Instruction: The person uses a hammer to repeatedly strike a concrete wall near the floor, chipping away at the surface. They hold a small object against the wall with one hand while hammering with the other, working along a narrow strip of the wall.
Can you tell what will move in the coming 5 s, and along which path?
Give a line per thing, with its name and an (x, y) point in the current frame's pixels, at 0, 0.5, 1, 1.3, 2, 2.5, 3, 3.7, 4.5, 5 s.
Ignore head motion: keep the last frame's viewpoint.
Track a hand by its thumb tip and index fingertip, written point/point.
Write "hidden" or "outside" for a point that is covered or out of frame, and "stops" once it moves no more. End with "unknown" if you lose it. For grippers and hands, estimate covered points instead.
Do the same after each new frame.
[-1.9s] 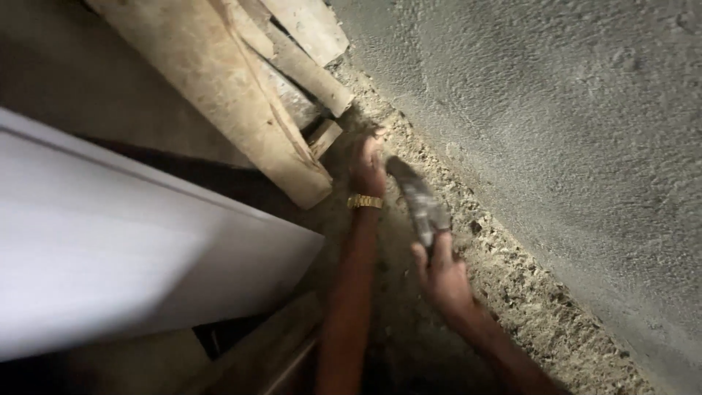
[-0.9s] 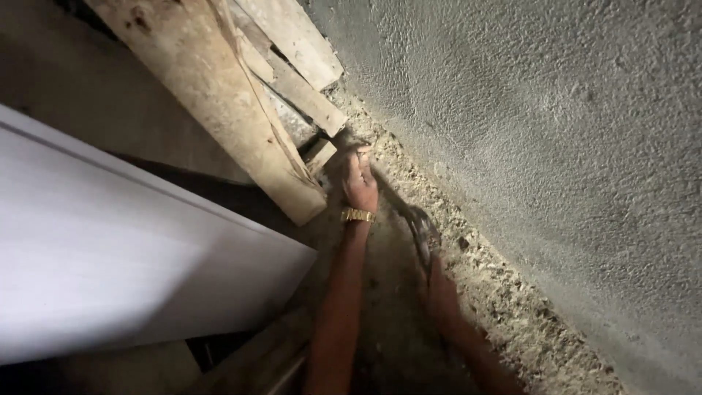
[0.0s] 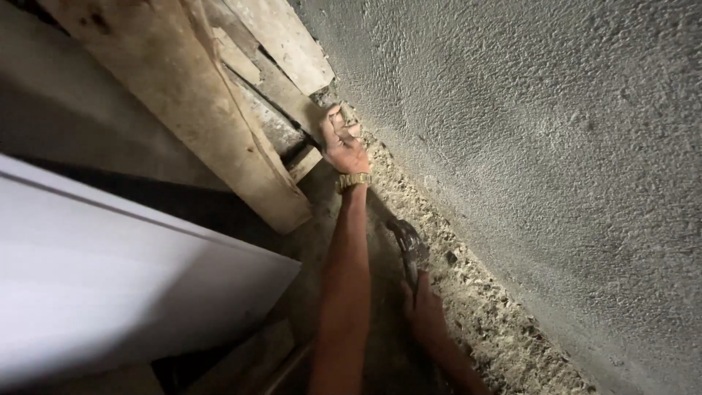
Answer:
metal claw hammer: (414, 267) (413, 264) (422, 207) (382, 153) (388, 135) (402, 155) (394, 147) (384, 146) (359, 135) (357, 130)
left hand: (336, 123)/(333, 112) (342, 113)/(337, 102) (335, 108)/(339, 95) (339, 100)/(338, 89) (344, 102)/(335, 88) (337, 105)/(335, 96) (333, 104)/(337, 89) (335, 101)/(339, 98) (345, 104)/(332, 96) (338, 103)/(332, 96)
right hand: (405, 283)/(408, 278) (404, 283)/(407, 280) (412, 229)/(420, 224) (378, 181)/(391, 175) (378, 157)/(388, 154) (386, 174)/(403, 176) (380, 170)/(396, 160) (376, 172)/(386, 153) (367, 167)/(371, 153) (357, 158)/(370, 151)

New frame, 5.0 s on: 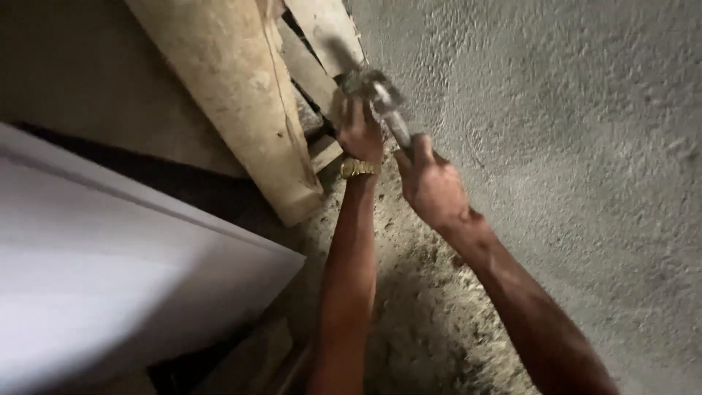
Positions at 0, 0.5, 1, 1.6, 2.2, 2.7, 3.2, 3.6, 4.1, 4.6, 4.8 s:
metal claw hammer: (398, 126) (408, 133) (424, 132) (418, 252) (421, 256) (419, 253) (423, 254) (430, 253) (411, 123) (394, 119) (411, 121)
small metal nail: hidden hidden hidden (370, 141) (383, 149) (355, 75) (358, 68) (362, 72) hidden hidden hidden
left hand: (367, 90)/(361, 80) (367, 96)/(367, 93) (366, 101)/(370, 92) (373, 136)/(370, 124) (386, 134)/(384, 121) (352, 74)/(349, 67) (358, 87)/(355, 75) (359, 83)/(362, 74) (362, 82)/(357, 74) (357, 81)/(348, 77) (369, 81)/(359, 76)
right hand: (395, 158)/(408, 151) (400, 164)/(414, 157) (414, 162)/(425, 159) (413, 272)/(418, 264) (411, 272)/(417, 265) (410, 272)/(416, 264) (413, 274)/(417, 262) (419, 271)/(423, 260) (402, 160)/(418, 150) (391, 150)/(408, 139) (405, 150)/(410, 148)

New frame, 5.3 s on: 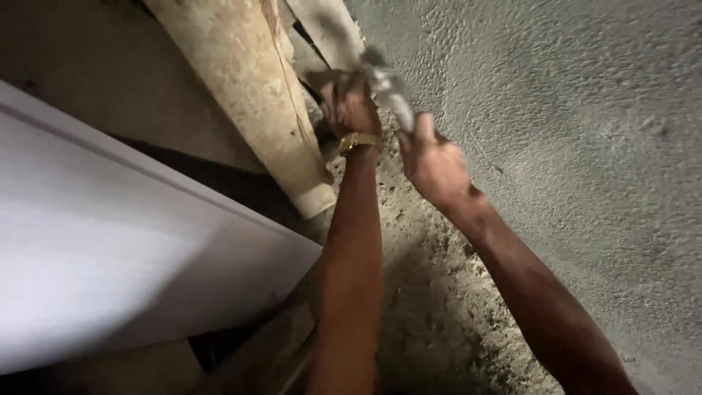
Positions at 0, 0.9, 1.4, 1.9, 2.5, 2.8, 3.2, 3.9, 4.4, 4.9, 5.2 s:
metal claw hammer: (401, 110) (397, 102) (425, 135) (448, 143) (404, 104) (397, 109) (418, 103) (399, 104) (404, 103) (447, 271) (452, 289)
left hand: (364, 91)/(361, 83) (370, 75)/(364, 82) (373, 97)/(369, 77) (370, 82)/(371, 76) (367, 83)/(366, 78) (366, 89)/(361, 81) (369, 84)/(366, 81) (374, 82)/(367, 73) (366, 81)/(351, 76) (360, 92)/(366, 83) (365, 154)/(365, 140)
right hand: (410, 125)/(404, 139) (394, 125)/(407, 122) (410, 157)/(422, 157) (435, 159)/(442, 157) (397, 133)/(411, 124) (400, 131)/(413, 124) (410, 133)/(424, 129) (403, 123)/(414, 120) (404, 129)/(419, 125) (448, 282)/(433, 284) (445, 305)/(436, 298)

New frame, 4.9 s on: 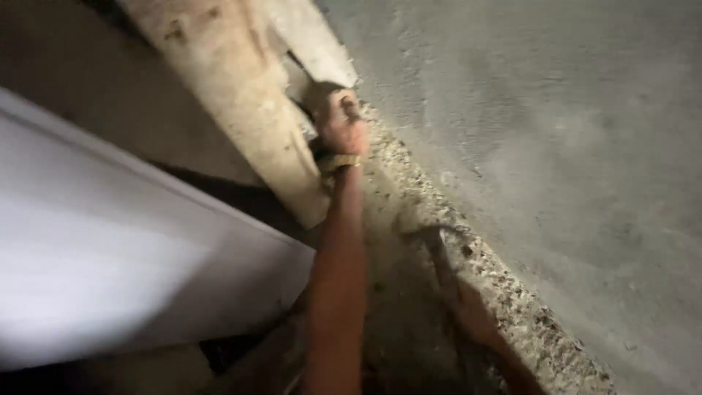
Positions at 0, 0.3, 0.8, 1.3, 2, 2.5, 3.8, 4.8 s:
metal claw hammer: (442, 267) (450, 285) (430, 181) (393, 118) (378, 126) (379, 122) (435, 289) (415, 353)
left hand: (348, 105)/(353, 97) (355, 161)/(355, 148) (361, 208)/(357, 199) (357, 207)/(344, 191) (357, 206)/(347, 188) (360, 204)/(349, 188) (349, 194)/(355, 184) (410, 214)/(415, 202)
right hand: (442, 277)/(430, 281) (443, 301)/(436, 295) (418, 205)/(427, 198) (385, 150)/(398, 134) (374, 149)/(394, 133) (382, 141)/(400, 129) (428, 307)/(438, 289) (430, 385)/(431, 354)

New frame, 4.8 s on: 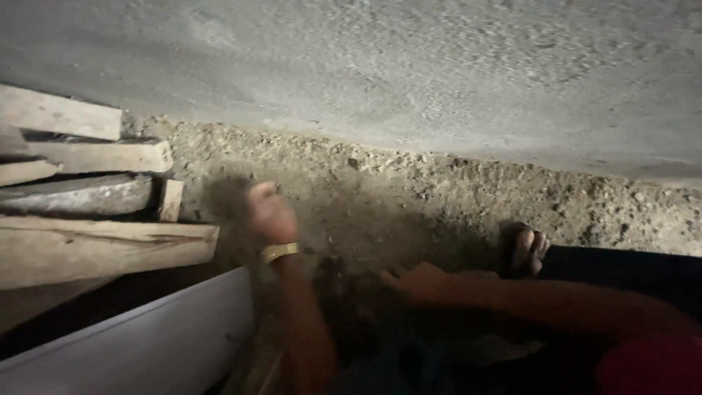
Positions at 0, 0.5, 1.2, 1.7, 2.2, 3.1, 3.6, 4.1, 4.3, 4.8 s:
metal claw hammer: (371, 286) (359, 279) (422, 247) (421, 249) (407, 246) (421, 238) (424, 235) (424, 236) (412, 260) (423, 237)
small metal nail: hidden hidden (332, 195) (371, 172) (388, 177) (385, 173) (392, 176) (387, 178) (391, 175) (381, 172)
left hand: (269, 192)/(264, 179) (426, 213)/(422, 208) (333, 204)/(325, 201) (375, 199)/(379, 178) (371, 188)/(389, 177) (377, 192)/(381, 172) (400, 191)/(401, 185) (387, 189)/(404, 217) (383, 187)/(394, 179) (386, 238)/(383, 197)
right hand: (397, 301)/(385, 276) (394, 289)/(382, 279) (439, 268)/(429, 244) (431, 261)/(425, 241) (425, 248)/(419, 239) (427, 246)/(421, 220) (435, 254)/(429, 228) (445, 254)/(437, 218) (436, 264)/(424, 234) (441, 256)/(434, 227)

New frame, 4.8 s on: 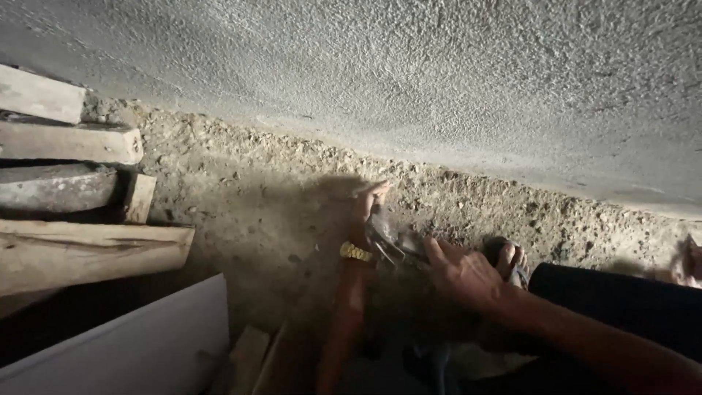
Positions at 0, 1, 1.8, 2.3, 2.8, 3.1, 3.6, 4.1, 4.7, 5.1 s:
metal claw hammer: (415, 251) (401, 224) (327, 199) (335, 200) (342, 178) (363, 179) (328, 174) (327, 181) (379, 186) (344, 162)
small metal nail: (380, 183) (306, 171) hidden hidden (316, 175) (318, 158) (317, 157) (299, 162) (272, 169) (266, 143)
left hand: (379, 252)/(380, 209) (310, 179)/(308, 173) (329, 186)/(329, 181) (338, 185)/(337, 188) (313, 183)/(314, 178) (317, 167)/(317, 160) (322, 167)/(322, 160) (339, 167)/(337, 163) (272, 173)/(279, 161) (267, 150)/(266, 142)
right hand: (432, 272)/(426, 242) (407, 250)/(409, 222) (334, 222)/(348, 209) (343, 219)/(357, 206) (349, 200)/(361, 188) (369, 198)/(380, 188) (338, 198)/(352, 186) (341, 206)/(354, 189) (388, 204)/(392, 193) (345, 178)/(358, 176)

